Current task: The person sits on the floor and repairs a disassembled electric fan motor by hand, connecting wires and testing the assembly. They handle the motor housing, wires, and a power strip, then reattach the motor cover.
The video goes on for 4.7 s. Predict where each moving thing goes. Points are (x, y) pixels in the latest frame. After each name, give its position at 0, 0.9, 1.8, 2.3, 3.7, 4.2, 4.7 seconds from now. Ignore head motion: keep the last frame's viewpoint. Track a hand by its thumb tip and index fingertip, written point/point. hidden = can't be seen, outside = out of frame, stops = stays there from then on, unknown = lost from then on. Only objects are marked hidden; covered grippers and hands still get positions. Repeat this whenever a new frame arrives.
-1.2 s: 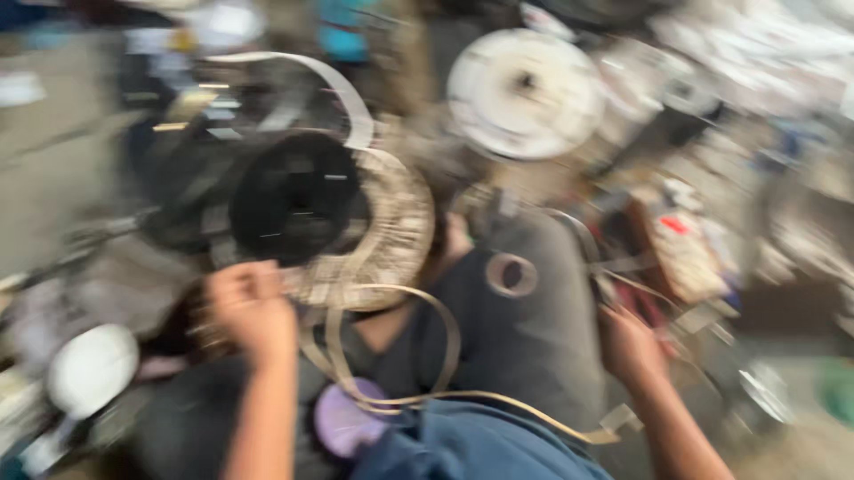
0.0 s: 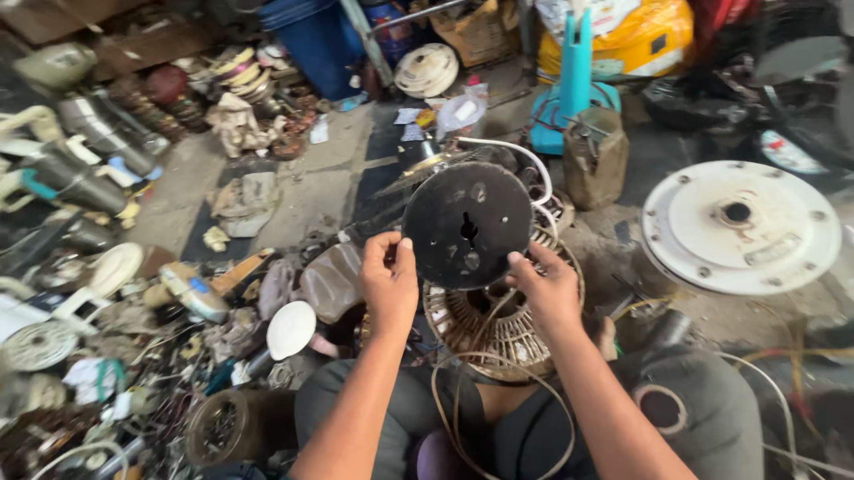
black round disc with keyhole slot: (467, 225) (460, 214) (460, 215) (457, 218) (449, 221) (479, 237) (483, 254)
left hand: (405, 239)/(400, 238) (398, 235)/(395, 236) (405, 245)/(397, 243) (403, 248)/(398, 244) (407, 255)/(401, 253) (434, 271)/(426, 269) (435, 297)/(425, 295)
right hand: (512, 256)/(514, 240) (515, 258)/(520, 233) (524, 252)/(522, 229) (520, 259)/(522, 233) (421, 253)/(430, 253) (513, 277)/(531, 286) outside

